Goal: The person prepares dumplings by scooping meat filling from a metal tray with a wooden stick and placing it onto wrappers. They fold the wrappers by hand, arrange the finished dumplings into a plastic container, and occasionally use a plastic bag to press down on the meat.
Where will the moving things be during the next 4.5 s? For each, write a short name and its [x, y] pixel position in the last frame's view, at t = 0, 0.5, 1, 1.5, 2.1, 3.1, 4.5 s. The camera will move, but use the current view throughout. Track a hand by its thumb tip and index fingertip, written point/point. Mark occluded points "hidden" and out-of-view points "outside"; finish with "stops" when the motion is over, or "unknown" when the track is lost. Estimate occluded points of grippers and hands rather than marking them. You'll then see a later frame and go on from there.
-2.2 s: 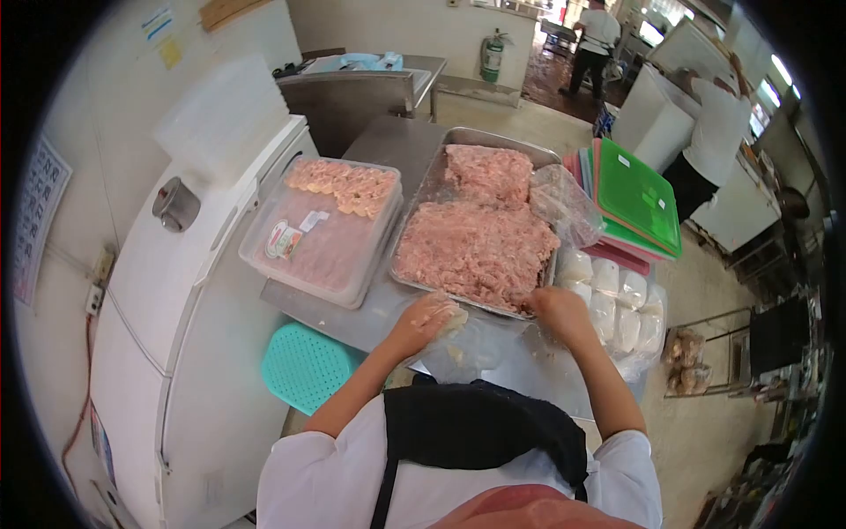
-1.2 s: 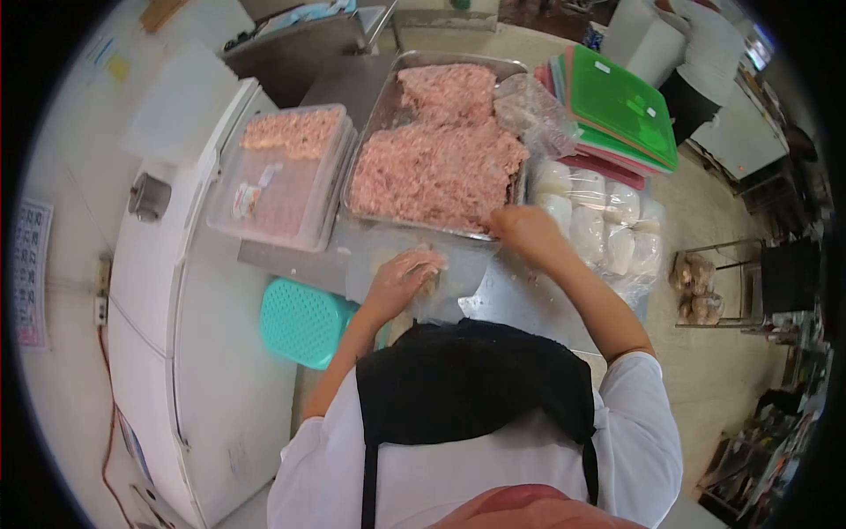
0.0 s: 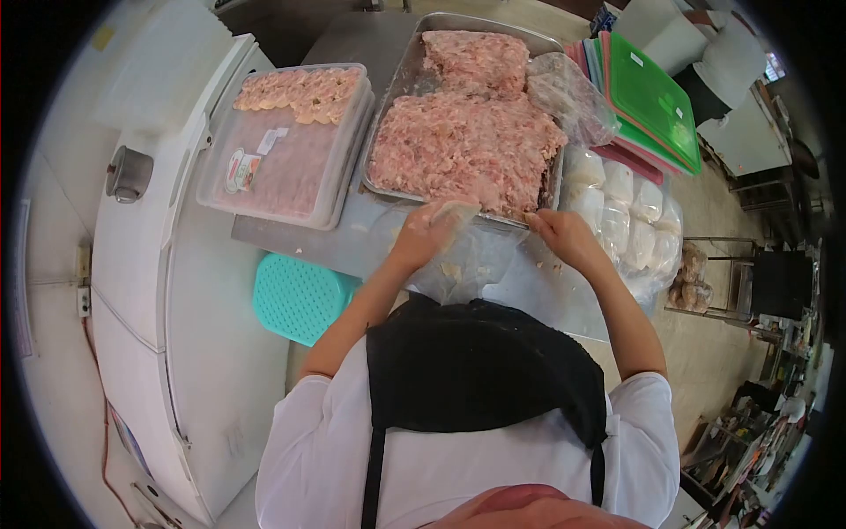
flat wooden stick: [517, 214] [503, 171] [487, 166] [544, 173] [526, 163] [546, 172] [474, 167]
round dumpling wrapper: [456, 214] [459, 157] [445, 147] [468, 151] [445, 148] [454, 157] [273, 125]
left hand: [455, 217]/[458, 202] [401, 128]/[444, 117] [413, 110]/[446, 102] [507, 177]/[507, 123] [482, 168]/[464, 144] [500, 185]/[482, 127] [265, 139]/[261, 114]
right hand: [533, 218]/[543, 229] [534, 200]/[532, 178] [539, 203]/[537, 185] [586, 199]/[580, 215] [558, 196]/[553, 183] [586, 195]/[579, 184] [487, 215]/[488, 206]

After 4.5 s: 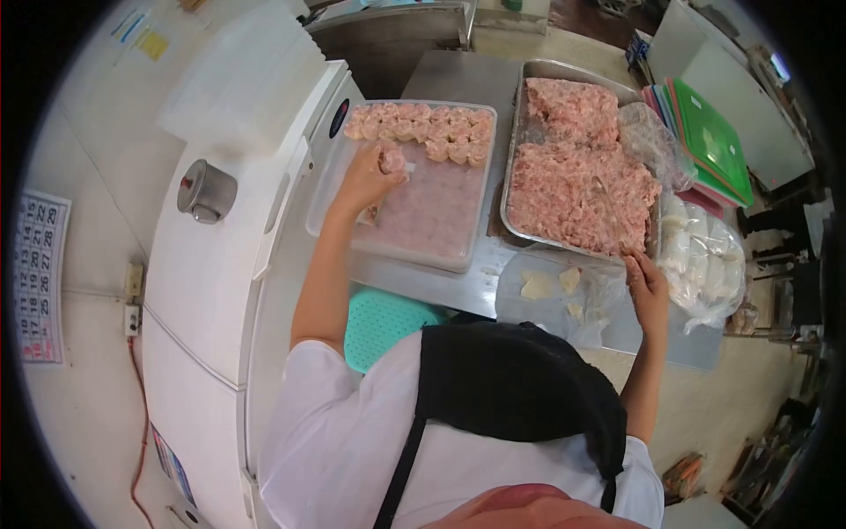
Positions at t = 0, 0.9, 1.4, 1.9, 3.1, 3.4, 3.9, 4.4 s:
flat wooden stick: [613, 218] [650, 240] [655, 196] [662, 244] [638, 224] [617, 248] [631, 229] [639, 222]
round dumpling wrapper: [391, 159] [425, 150] [417, 150] stops
round dumpling wrapper: [570, 280] [570, 280] [570, 280] [570, 280] [570, 284] [565, 285] [570, 247] [615, 245]
left hand: [402, 172]/[393, 144] [458, 173]/[452, 136] [593, 321]/[598, 308] [580, 275]/[578, 261] [569, 287]/[570, 278] [567, 289]/[571, 275] [556, 229]/[564, 226] [608, 233]/[613, 225]
right hand: [627, 261]/[624, 253] [658, 274]/[655, 264] [670, 217]/[671, 219] [669, 250]/[669, 252] [645, 233]/[648, 234] [632, 253]/[637, 254] [637, 240]/[629, 235] [629, 238]/[624, 237]

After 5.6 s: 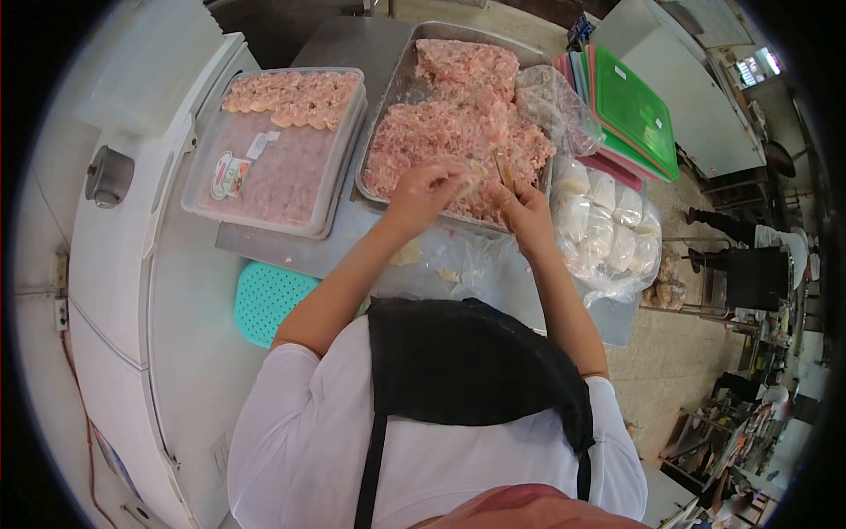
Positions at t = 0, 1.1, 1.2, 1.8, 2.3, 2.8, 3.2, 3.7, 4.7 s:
flat wooden stick: [504, 168] [481, 166] [479, 173] [517, 175] [531, 191] [518, 177] [532, 186] [542, 193] [468, 170]
round dumpling wrapper: [469, 176] [435, 142] [424, 148] [449, 147] [497, 173] [469, 164] [506, 176] [473, 170] [267, 140]
left hand: [460, 181]/[462, 171] [391, 117]/[437, 111] [382, 123]/[427, 117] [422, 117]/[446, 110] [514, 198]/[507, 157] [493, 190]/[469, 152] [523, 201]/[521, 174] [489, 198]/[477, 152] [275, 161]/[267, 128]
right hand: [490, 188]/[492, 196] [507, 189]/[506, 171] [517, 201]/[516, 185] [546, 192]/[541, 174] [579, 227]/[568, 210] [555, 198]/[551, 187] [571, 216]/[560, 202] [575, 208]/[571, 197] [480, 196]/[478, 184]

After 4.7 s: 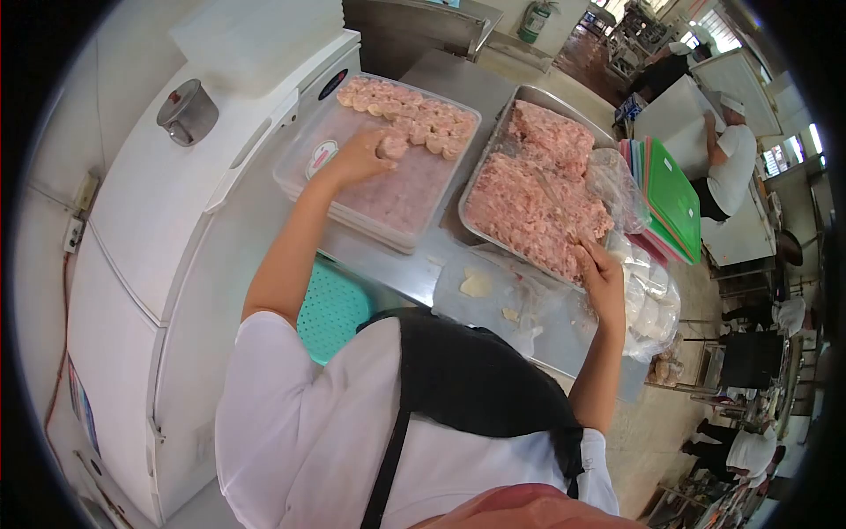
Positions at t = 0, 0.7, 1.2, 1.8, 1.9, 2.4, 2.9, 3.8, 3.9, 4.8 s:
flat wooden stick: [571, 227] [556, 251] [566, 230] [565, 225] [558, 234] [558, 225] [580, 232] [570, 241] [571, 247] [534, 250]
round dumpling wrapper: [393, 145] [389, 122] [398, 125] stops
left hand: [395, 167]/[391, 134] [390, 124]/[387, 94] [430, 152]/[429, 103] [536, 189]/[539, 181] [545, 197]/[541, 175] [499, 167]/[536, 188] [513, 236]/[524, 210] [487, 279]/[486, 273] [493, 269]/[491, 265] [486, 258]/[488, 262]
right hand: [577, 250]/[574, 240] [556, 267]/[551, 262] [574, 273]/[571, 263] [583, 270]/[585, 253] [580, 273]/[579, 258] [577, 269]/[578, 251] [598, 276]/[602, 256] [582, 260]/[585, 266] [579, 268]/[582, 274] [547, 254]/[551, 258]

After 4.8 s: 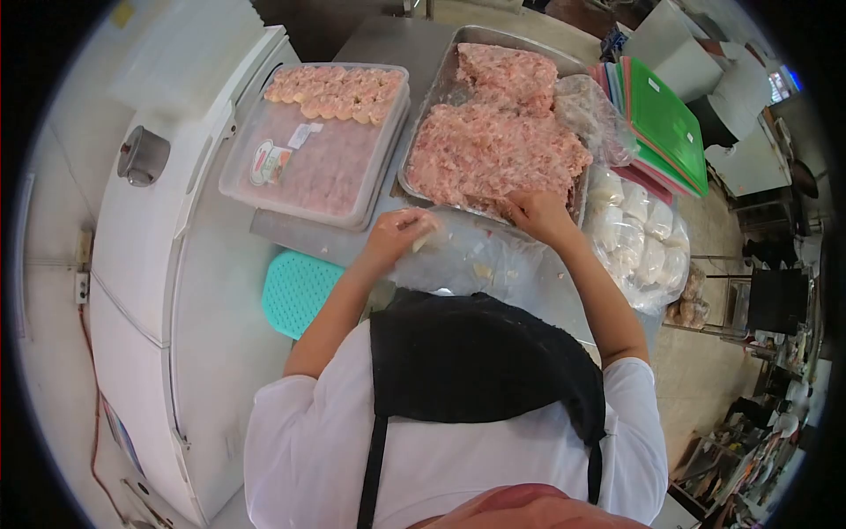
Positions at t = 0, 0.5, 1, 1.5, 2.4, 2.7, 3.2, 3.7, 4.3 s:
flat wooden stick: [492, 202] [577, 156] [569, 195] [523, 182] [511, 175] [507, 183] [585, 160] [561, 192] [586, 185]
round dumpling wrapper: [423, 235] [432, 215] [438, 161] [452, 150] [486, 152] [481, 154] [505, 143] [534, 178] [538, 173]
left hand: [427, 224]/[434, 226] [437, 220]/[448, 205] [429, 159]/[439, 144] [419, 126]/[453, 124] [439, 118]/[480, 118] [431, 114]/[478, 116] [497, 124]/[503, 108] [553, 207]/[543, 164] [557, 204]/[555, 149]
right hand: [506, 205]/[515, 208] [585, 163]/[596, 171] [565, 204]/[564, 212] [566, 209]/[564, 196] [542, 214]/[542, 204] [555, 221]/[554, 203] [610, 198]/[596, 195] [609, 224]/[600, 209] [629, 216]/[618, 202]

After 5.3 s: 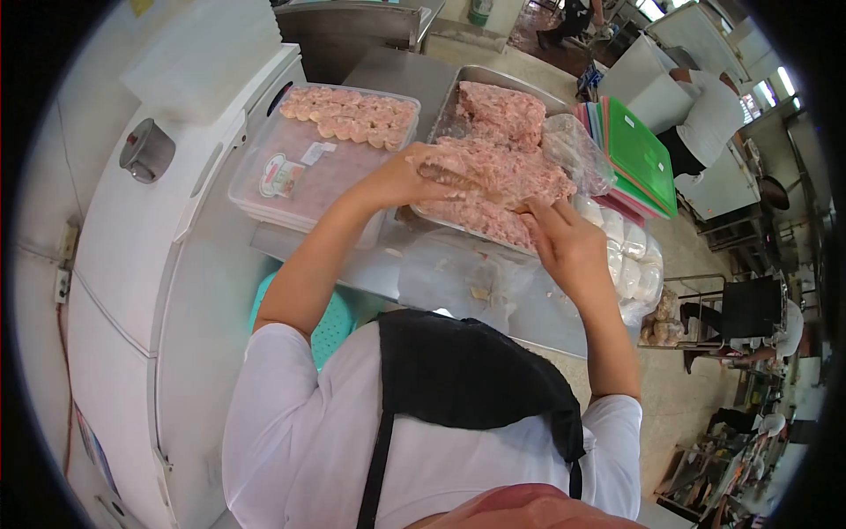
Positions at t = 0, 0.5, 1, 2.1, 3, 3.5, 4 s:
flat wooden stick: [469, 188] [441, 181] [530, 220] [555, 225] [612, 253] stops
round dumpling wrapper: [436, 169] [372, 155] [287, 130] [305, 120] stops
clear plastic bag: [468, 279] [468, 279] [468, 279] [468, 279] [494, 303] [511, 294] [572, 269]
left hand: [455, 196]/[452, 152] [385, 186]/[388, 143] [292, 143]/[290, 121] [317, 130]/[320, 103] [499, 314]/[494, 253] [536, 289]/[534, 274] [563, 243]/[604, 272]
right hand: [535, 221]/[533, 203] [469, 204]/[469, 188] [510, 239]/[507, 233] [557, 258]/[562, 242] [543, 299]/[548, 271] [530, 309]/[539, 276] [581, 303]/[598, 279]

